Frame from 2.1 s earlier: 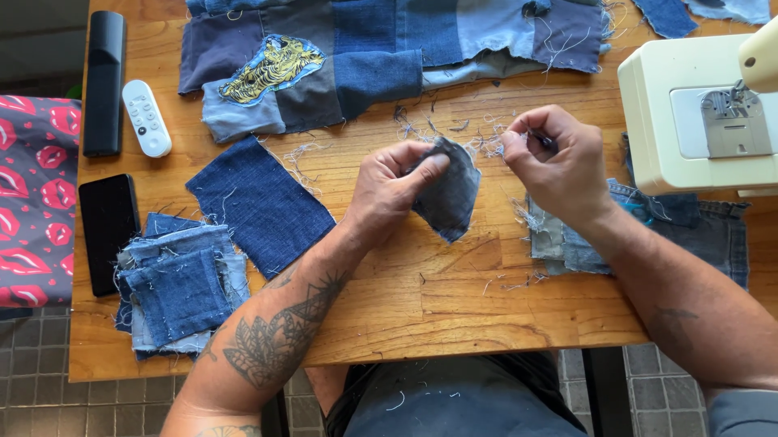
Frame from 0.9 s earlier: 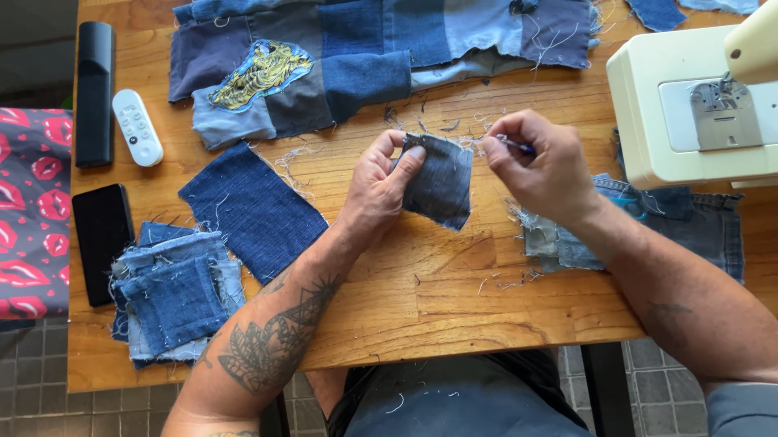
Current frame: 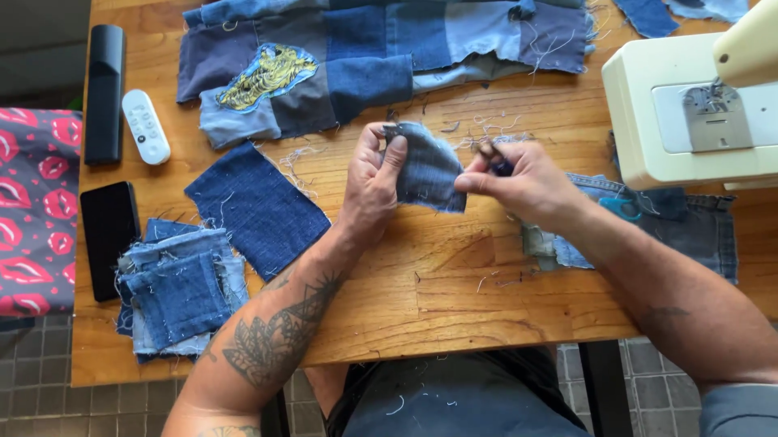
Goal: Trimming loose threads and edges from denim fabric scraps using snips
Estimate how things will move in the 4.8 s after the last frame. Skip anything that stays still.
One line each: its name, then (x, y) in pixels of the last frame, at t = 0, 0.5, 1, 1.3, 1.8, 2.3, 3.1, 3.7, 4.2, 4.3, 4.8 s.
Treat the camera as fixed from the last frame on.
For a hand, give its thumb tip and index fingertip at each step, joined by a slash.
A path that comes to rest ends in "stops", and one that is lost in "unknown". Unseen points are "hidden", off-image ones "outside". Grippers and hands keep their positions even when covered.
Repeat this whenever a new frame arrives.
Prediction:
small dark denim scrap: (428, 169) (418, 154) (435, 179) (428, 180) (429, 183) (414, 178) (418, 183) (443, 205) (442, 199) stops
dark thread snips: (496, 160) (518, 131) (504, 159) (500, 163) (493, 162) (466, 168) (467, 164) (493, 164) (502, 145) (498, 154) (498, 150)
left hand: (403, 135)/(406, 131) (380, 130)/(385, 126) (443, 183)/(431, 133) (438, 166)/(410, 150) (434, 160)/(402, 163) (433, 165)/(400, 141) (440, 169)/(412, 142) (456, 201)/(443, 159) (450, 188)/(442, 168) stops
right hand: (457, 182)/(466, 179) (485, 128)/(485, 150) (455, 182)/(464, 169) (460, 172)/(463, 173) (464, 169)/(467, 177) (464, 173)/(463, 174) (467, 164)/(468, 175) (462, 161)/(470, 184) (471, 147)/(493, 185) (452, 178)/(466, 180) (467, 157)/(478, 184)

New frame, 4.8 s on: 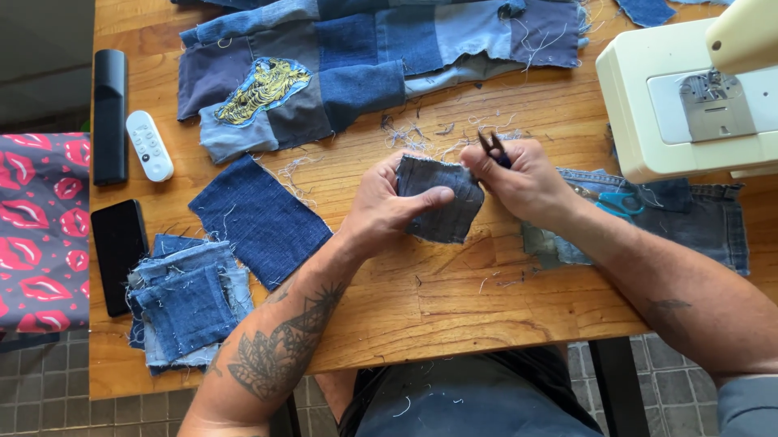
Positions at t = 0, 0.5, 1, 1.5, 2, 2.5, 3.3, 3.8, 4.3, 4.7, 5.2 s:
small dark denim scrap: (439, 198) (433, 197) (423, 184) (412, 171) (416, 175) (414, 173) (437, 161) (444, 181) (442, 185) (438, 186) (436, 193)
dark thread snips: (495, 149) (498, 150) (525, 123) (458, 159) (459, 157) (463, 153) (501, 147) (506, 166) (526, 134) (517, 162) (523, 139)
left hand: (451, 190)/(438, 173) (460, 197)/(452, 191) (435, 168)/(427, 165) (418, 146)/(413, 144) (424, 152)/(417, 147) (420, 155)/(416, 149) (430, 170)/(414, 122) (435, 171)/(432, 144) (428, 168)/(428, 142) stops
right hand: (464, 158)/(476, 184) (461, 153)/(473, 174) (478, 127)/(485, 141) (457, 169)/(455, 173) (461, 162)/(458, 177) (467, 161)/(459, 174) (466, 156)/(469, 165) (457, 167)/(459, 158) (485, 133)/(484, 138) (465, 167)/(471, 147) (482, 132)/(475, 138)

